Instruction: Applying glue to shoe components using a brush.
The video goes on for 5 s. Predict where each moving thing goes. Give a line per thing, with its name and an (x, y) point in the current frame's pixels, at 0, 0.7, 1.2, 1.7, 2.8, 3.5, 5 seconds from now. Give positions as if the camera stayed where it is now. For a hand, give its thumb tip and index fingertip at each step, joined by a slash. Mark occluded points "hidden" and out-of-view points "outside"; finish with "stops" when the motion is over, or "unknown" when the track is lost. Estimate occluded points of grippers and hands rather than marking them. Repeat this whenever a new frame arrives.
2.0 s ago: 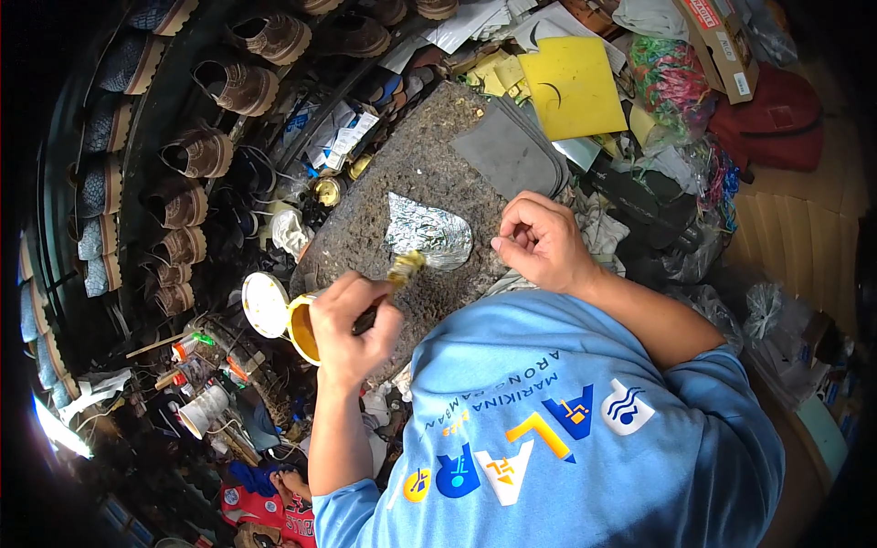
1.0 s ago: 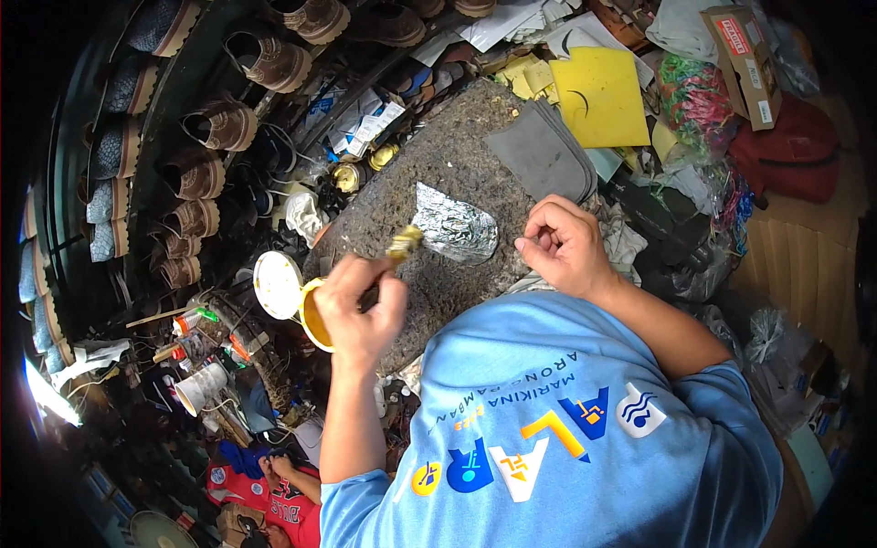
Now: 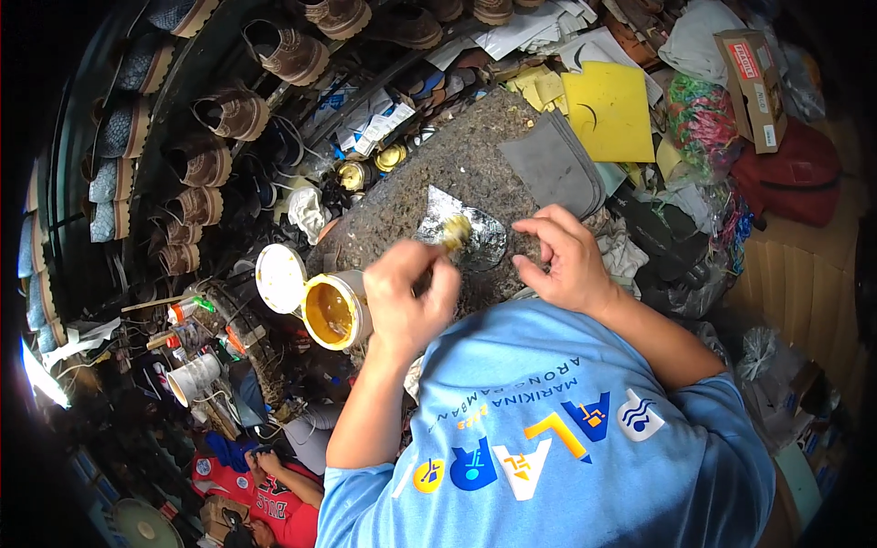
yellow-handled glue brush: (444, 247) (400, 289) (385, 286) (453, 304) (307, 379) (320, 384) (307, 369)
gray rounded heel pad: (465, 230) (465, 230) (463, 229) (461, 229) (117, 217) (100, 177) hidden
left hand: (437, 262)/(440, 255) (342, 307)/(363, 300) (339, 308)/(357, 297) (414, 311)/(431, 310) (292, 400)/(295, 395) (308, 401)/(308, 398) (299, 391)/(300, 386)
right hand: (521, 261)/(521, 231) (515, 269)/(501, 211) (514, 238)/(519, 235) (507, 232)/(517, 229) (118, 180)/(108, 195) (96, 165)/(99, 161) (101, 223)/(129, 198)

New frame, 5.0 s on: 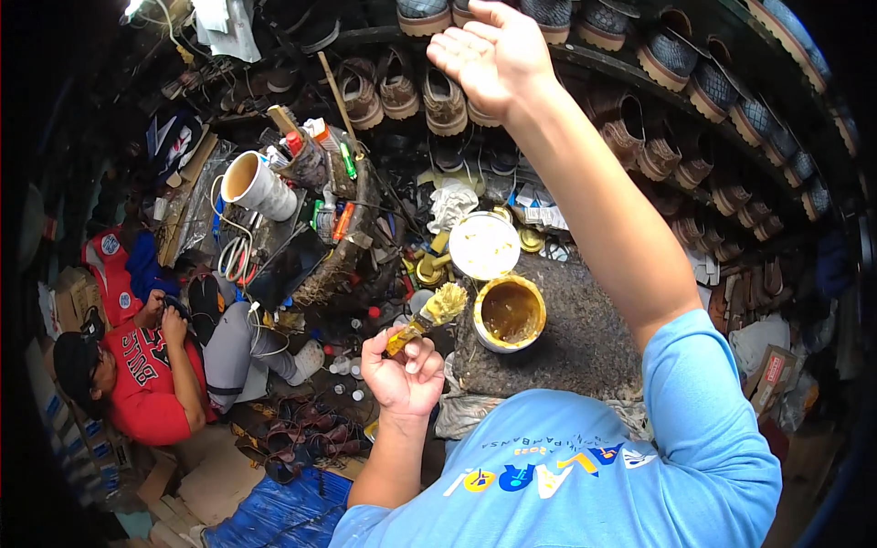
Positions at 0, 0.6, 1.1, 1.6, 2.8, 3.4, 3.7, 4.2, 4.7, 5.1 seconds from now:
yellow-handled glue brush: (418, 325) (395, 269) (448, 228) (435, 211) (439, 241) (426, 307) (441, 349) (605, 339) (614, 346) (629, 348)
gray rounded heel pad: (673, 346) (673, 346) (667, 344) (664, 347) (666, 344) (612, 326) stops
left hand: (377, 331)/(396, 331) (341, 277)/(368, 270) (447, 206)/(439, 215) (408, 187)/(419, 203) (396, 239)/(402, 236) (399, 270)/(409, 288) (413, 306)/(423, 330) (597, 340)/(597, 336) (615, 350)/(611, 345) (628, 345)/(622, 340)
right hand: (472, 5)/(457, 26) (655, 364)/(677, 342) (646, 371)/(680, 345) (651, 370)/(677, 344) (675, 361)/(680, 355) (623, 342)/(621, 343) (616, 343)/(625, 339) (599, 386)/(609, 372) stops

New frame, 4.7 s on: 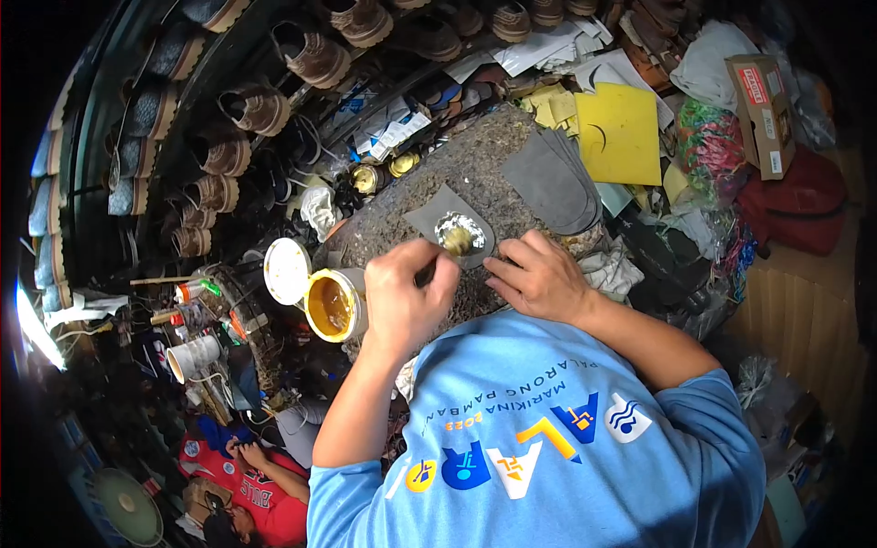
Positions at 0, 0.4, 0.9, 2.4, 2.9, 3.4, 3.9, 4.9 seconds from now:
yellow-handled glue brush: (445, 252) (477, 232) (461, 211) (400, 216) (434, 246) (433, 218) (458, 243) (455, 249)
left hand: (447, 257)/(444, 253) (457, 240)/(455, 235) (442, 219)/(437, 221) (390, 226)/(387, 226) (420, 255)/(421, 256) (430, 226)/(422, 232) (444, 256)/(444, 255) (438, 271)/(440, 268)
right hand: (497, 286)/(490, 264) (494, 284)/(493, 266) (493, 285)/(493, 269) (494, 288)/(492, 268) (496, 285)/(494, 266) (507, 280)/(521, 272) (509, 278)/(535, 274) (509, 275)/(532, 270)

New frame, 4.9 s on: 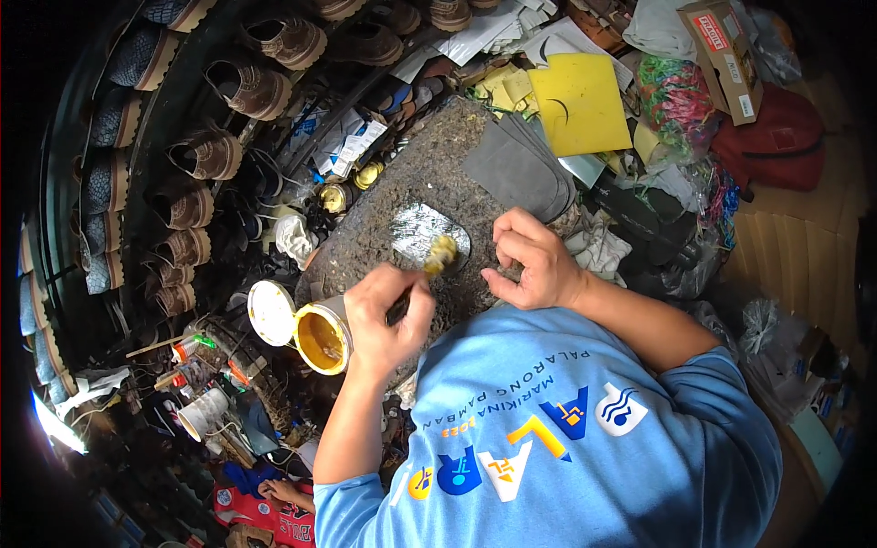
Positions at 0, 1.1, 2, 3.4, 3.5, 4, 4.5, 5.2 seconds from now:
yellow-handled glue brush: (429, 267) (421, 282) (430, 299) (299, 357) stops
gray rounded heel pad: (429, 236) (429, 236) (426, 238) (332, 302) (330, 292) (331, 289) (347, 270) (345, 267)
left hand: (419, 287)/(420, 283) (410, 301)/(411, 295) (417, 318)/(425, 310) (278, 381)/(316, 241) (263, 378)/(289, 231) (247, 347)/(280, 232) (263, 307)/(304, 245) (252, 302)/(307, 226)
right hand: (492, 275)/(514, 266) (485, 267)/(475, 222) (465, 245)/(473, 240) (419, 277)/(423, 280) (412, 266)/(409, 272) (416, 267)/(409, 269) (389, 297)/(411, 198) (437, 245)/(424, 204)

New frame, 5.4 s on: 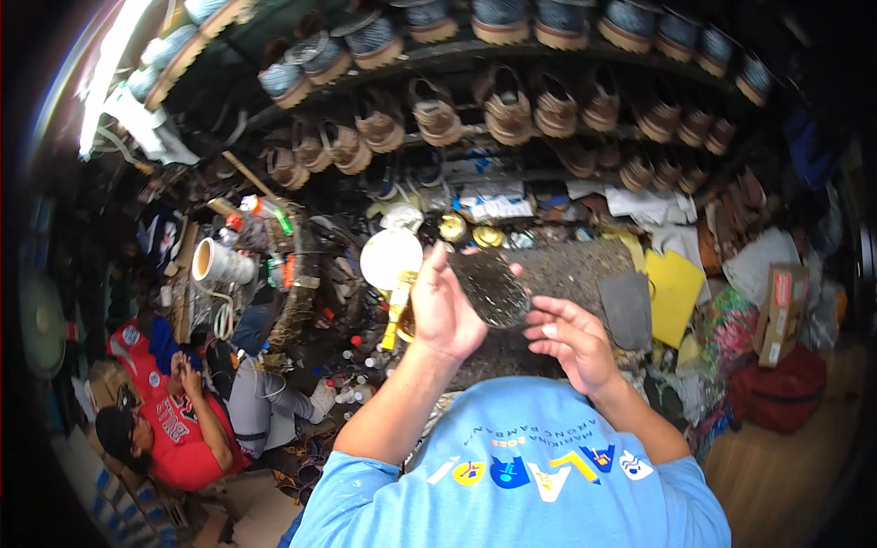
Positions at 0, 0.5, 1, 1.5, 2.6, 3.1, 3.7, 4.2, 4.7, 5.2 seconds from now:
gray rounded heel pad: (488, 286) (292, 167) (262, 80) (273, 75) (263, 67) (263, 67) (263, 67) (263, 67) (263, 67) hidden
left hand: (433, 246)/(482, 249) (231, 144)/(262, 136) (224, 57)/(249, 56) (244, 42)/(255, 45) (269, 229)/(355, 127) unknown
right hand: (547, 326)/(535, 301) (573, 284)/(572, 237) (582, 273)/(573, 227) (585, 272)/(574, 227) (475, 284)/(493, 188) (511, 264)/(538, 208) (508, 265)/(529, 207) (527, 255)/(545, 208) (584, 258)/(582, 207) (616, 319)/(655, 286)

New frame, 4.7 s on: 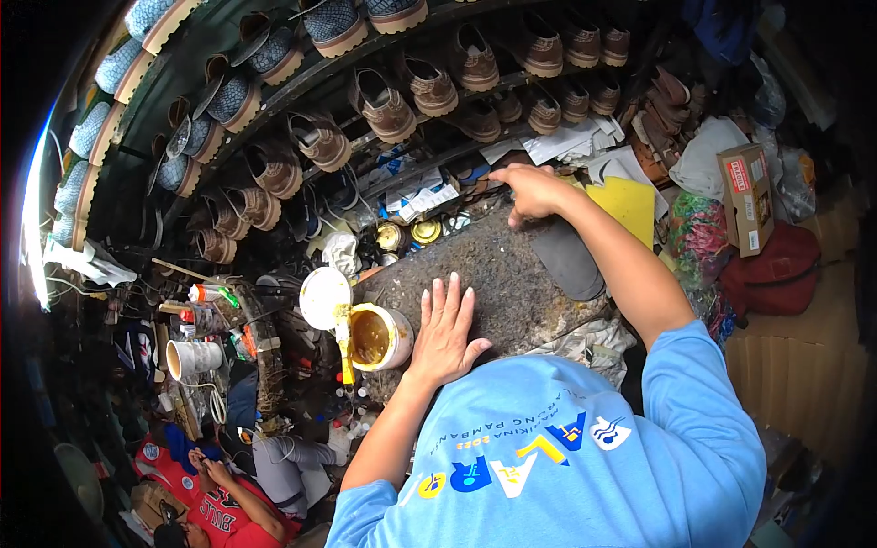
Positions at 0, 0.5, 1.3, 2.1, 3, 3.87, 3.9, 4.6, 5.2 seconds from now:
yellow-handled glue brush: (344, 342) (344, 342) (295, 336) (303, 362) (466, 302) (485, 291) (490, 295) (466, 257) (455, 269)
gray rounded heel pad: (567, 260) (570, 243) (532, 259) (489, 287) stops
left hand: (492, 344)/(468, 289) (358, 365)/(316, 330) (277, 350)/(274, 346) (274, 357)/(283, 367) (468, 315)/(468, 310) (487, 290)/(483, 292) (488, 294)/(484, 297) (465, 256)/(460, 259) (450, 277)/(451, 274)
right hand: (513, 220)/(493, 171) (565, 268)/(595, 221) (547, 255)/(554, 251) (505, 291)/(514, 273) (518, 335)/(520, 319) (516, 340)/(520, 325) stops

